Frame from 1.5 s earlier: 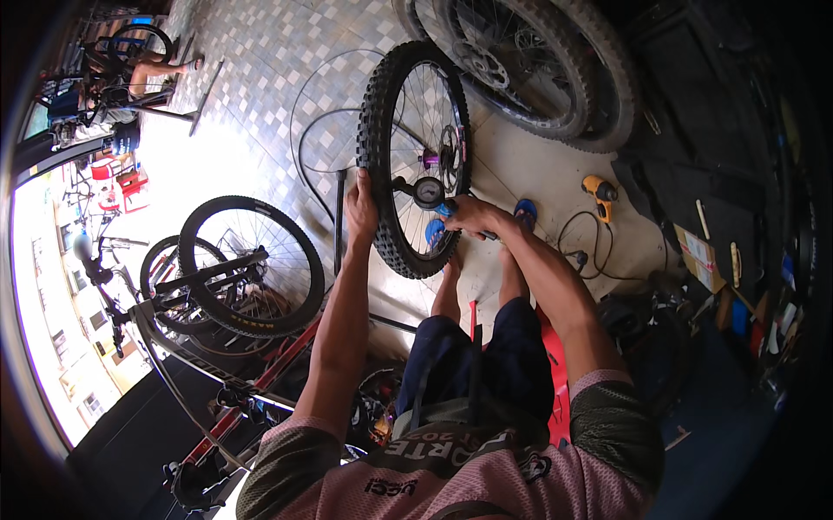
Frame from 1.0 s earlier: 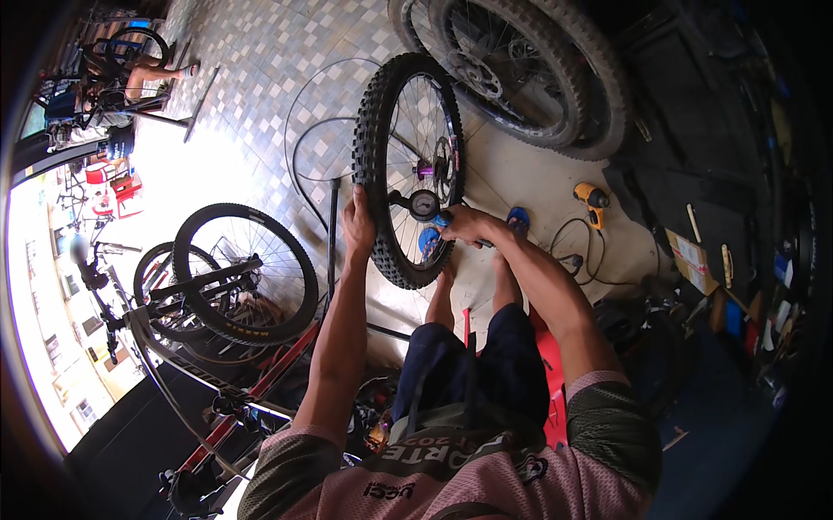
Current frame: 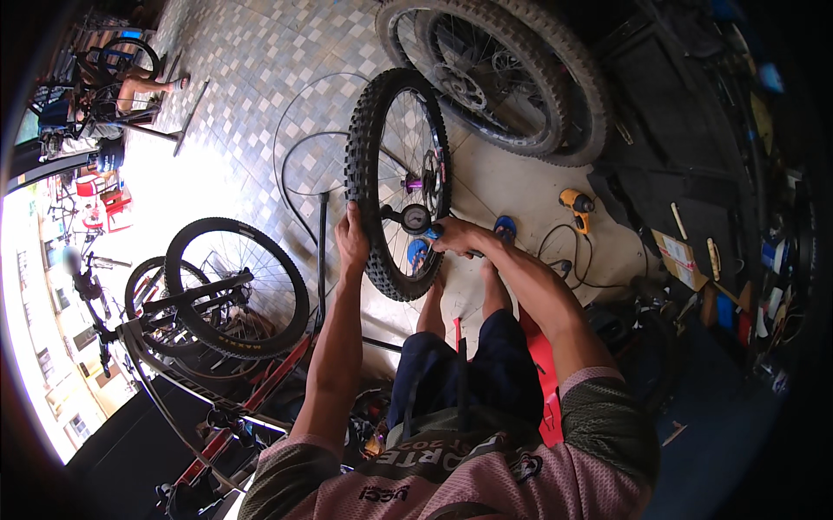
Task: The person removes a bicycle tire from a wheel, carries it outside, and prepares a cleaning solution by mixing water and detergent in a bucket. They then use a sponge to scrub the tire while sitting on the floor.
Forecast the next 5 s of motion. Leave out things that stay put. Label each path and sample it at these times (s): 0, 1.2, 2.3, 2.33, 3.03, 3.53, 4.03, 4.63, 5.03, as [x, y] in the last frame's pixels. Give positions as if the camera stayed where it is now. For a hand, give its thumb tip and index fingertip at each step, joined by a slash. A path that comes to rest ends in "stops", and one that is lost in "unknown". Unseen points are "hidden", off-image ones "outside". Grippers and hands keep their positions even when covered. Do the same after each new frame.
knobby bicycle wheel with purple hub: [398, 183] [400, 185] [408, 186] [408, 185] [412, 179] [410, 180] [409, 179] [409, 179] [420, 183]
blue tire inflator with pressure gauge: [416, 221] [421, 223] [431, 224] [432, 224] [437, 218] [433, 218] [432, 218] [433, 220] [429, 226]
left hand: [350, 203]/[365, 221] [354, 205]/[368, 223] [402, 219]/[367, 220] [402, 219]/[367, 220] [408, 212]/[372, 213] [405, 213]/[369, 213] [404, 214]/[369, 214] [405, 216]/[368, 214] [374, 210]/[390, 211]
right hand: [435, 249]/[438, 247] [442, 251]/[443, 247] [450, 257]/[450, 250] [450, 257]/[449, 249] [457, 249]/[455, 241] [456, 248]/[450, 240] [455, 247]/[448, 238] [454, 250]/[447, 239] [451, 254]/[447, 249]

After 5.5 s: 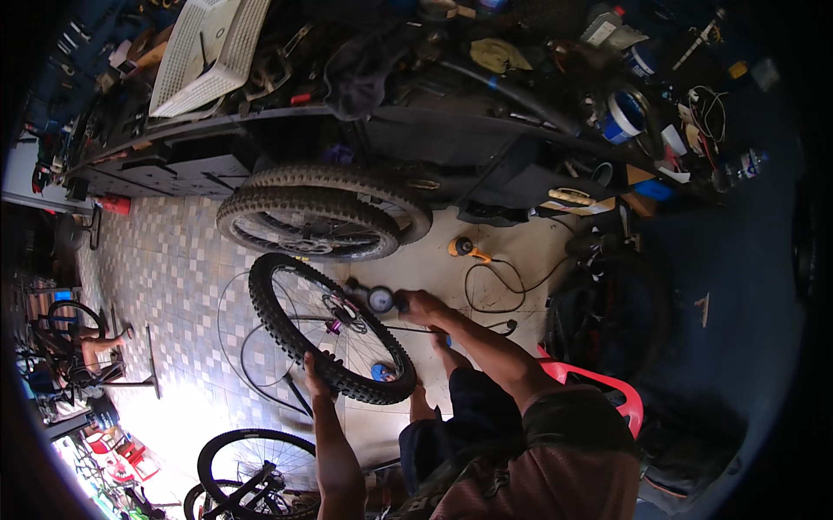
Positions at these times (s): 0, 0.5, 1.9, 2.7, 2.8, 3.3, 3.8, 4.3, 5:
knobby bicycle wheel with purple hub: [332, 328] [351, 329] [352, 325] [352, 327] [357, 323] [353, 324] [348, 330] [322, 356] [312, 366]
blue tire inflator with pressure gauge: [381, 300] [454, 151] stops
black seatpost tube with blue band: [505, 91] [505, 91] [505, 91] [462, 34] [432, 28] [423, 51] [423, 51] hidden hidden
left hand: [303, 354]/[321, 352] [302, 345]/[316, 340] [297, 343]/[311, 336] [297, 341]/[312, 333] [300, 336]/[314, 330] [299, 334]/[314, 327] [295, 348]/[314, 344] [285, 387]/[314, 379] [292, 396]/[319, 386]
right hand: [397, 313]/[393, 299] [427, 163]/[457, 150] [501, 148]/[511, 127] [466, 64]/[480, 55] [434, 55]/[447, 46] [508, 77]/[505, 73] [547, 90]/[548, 84] [372, 302]/[371, 298] [319, 380]/[322, 378]

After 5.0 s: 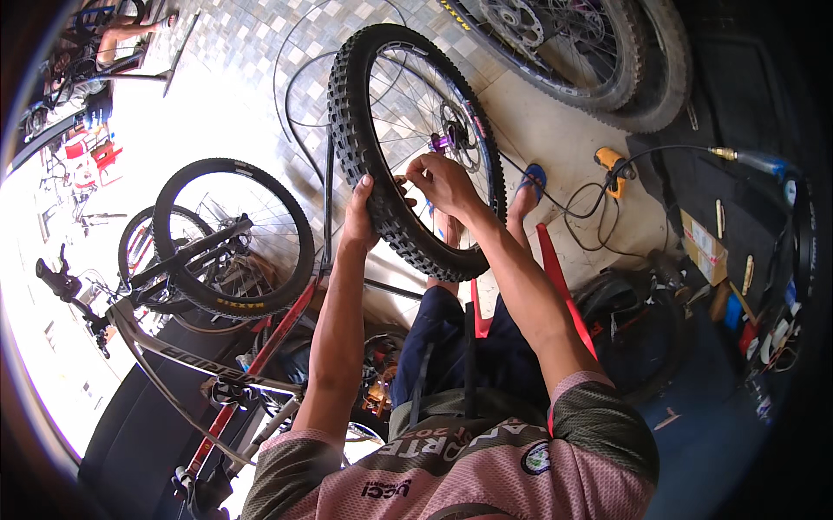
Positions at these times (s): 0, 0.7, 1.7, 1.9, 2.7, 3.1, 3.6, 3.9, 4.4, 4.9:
knobby bicycle wheel with purple hub: [418, 151] [418, 147] [422, 146] [423, 145] [425, 140] [430, 139] [432, 140] [432, 141] [443, 140] [468, 146]
left hand: [362, 176]/[401, 179] [364, 168]/[401, 173] [371, 168]/[405, 173] [372, 169]/[404, 173] [384, 170]/[406, 175] [388, 171]/[408, 171] [387, 169]/[409, 174] [384, 169]/[405, 171] [387, 165]/[402, 166] [421, 158]/[375, 150]
right hand: [410, 174]/[413, 172] [424, 169]/[428, 163] [414, 167]/[414, 168] [414, 167]/[417, 168] [407, 167]/[409, 179] [411, 162]/[410, 181] [415, 162]/[413, 176] [413, 161]/[414, 175] [412, 163]/[409, 171] [670, 157]/[668, 149]

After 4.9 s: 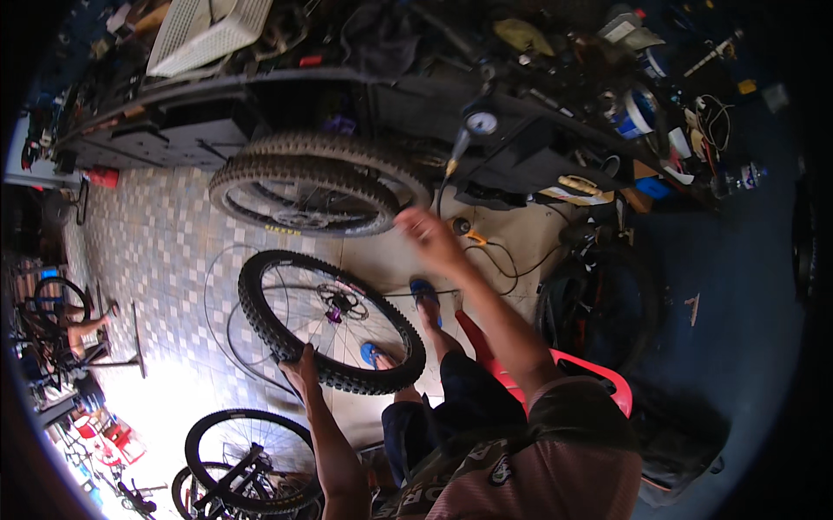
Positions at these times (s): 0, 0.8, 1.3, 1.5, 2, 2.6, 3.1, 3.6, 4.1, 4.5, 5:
knobby bicycle wheel with purple hub: [332, 320] [326, 322] [318, 327] [315, 329] [312, 331] [312, 332] [316, 331] [319, 331] stops
left hand: [308, 346]/[288, 356] [311, 351]/[287, 361] [314, 357]/[296, 370] [310, 359]/[295, 370] [309, 361]/[294, 372] [309, 360]/[296, 373] [309, 362]/[294, 373] [313, 364]/[299, 375] stops
right hand: [399, 232]/[398, 228] [579, 93]/[579, 83] [328, 349]/[326, 348] [322, 358]/[319, 356] [320, 358]/[317, 358] [319, 356]/[317, 359] [318, 358]/[317, 360] [324, 359]/[325, 362] [321, 358]/[324, 361] [329, 359]/[323, 357] [323, 355]/[326, 359]

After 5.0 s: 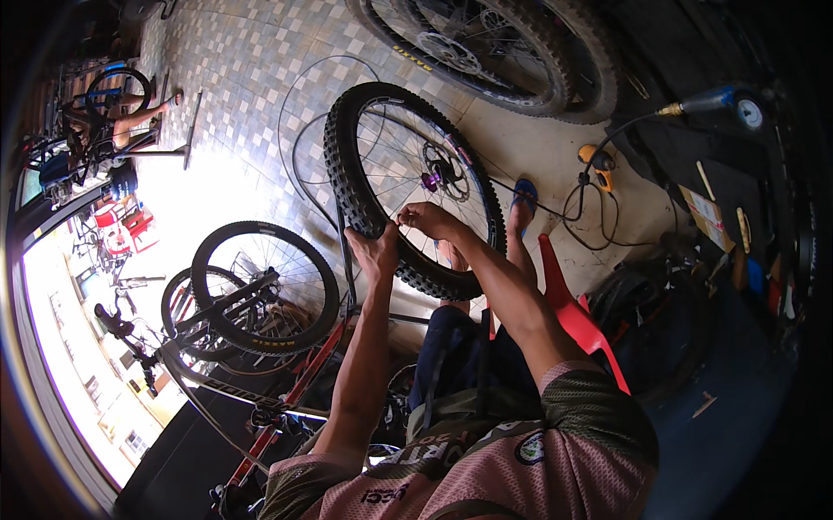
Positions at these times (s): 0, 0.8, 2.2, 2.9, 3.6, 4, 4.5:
knobby bicycle wheel with purple hub: [415, 190] [418, 190] [441, 180] [428, 173] [415, 180] [398, 181] [398, 178]
left hand: [392, 222]/[363, 229] [395, 224]/[367, 227] [406, 196]/[376, 196] [390, 200]/[356, 190] [390, 228]/[363, 217] [382, 230]/[357, 218] [380, 224]/[355, 215]
right hand: [399, 218]/[401, 223] [402, 215]/[397, 217] [532, 142]/[531, 134] [768, 113]/[770, 116] [398, 212]/[398, 216] [389, 215]/[390, 222] [386, 209]/[385, 216]

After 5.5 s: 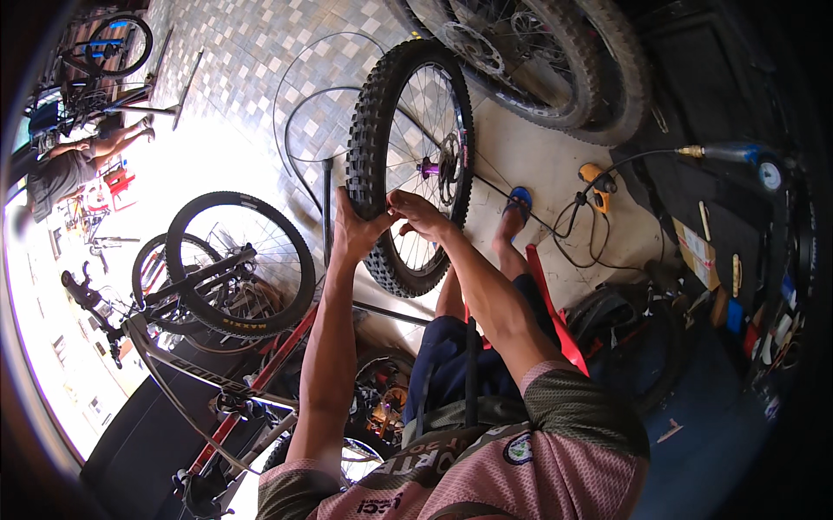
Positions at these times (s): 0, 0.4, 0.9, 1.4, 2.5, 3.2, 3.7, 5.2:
knobby bicycle wheel with purple hub: [411, 168] [414, 173] [293, 275] [314, 169] [385, 239] [194, 200] [336, 226] [275, 242]
left hand: [394, 214]/[357, 199] [394, 212]/[354, 204] [253, 359]/[215, 307] [229, 292]/[252, 273] [230, 237]/[267, 233] [103, 251]/[124, 218] [147, 224]/[182, 221] [101, 220]/[137, 212]
right hand: [387, 198]/[383, 207] [390, 209]/[385, 210] [480, 203]/[483, 198] [757, 81]/[720, 36] unknown

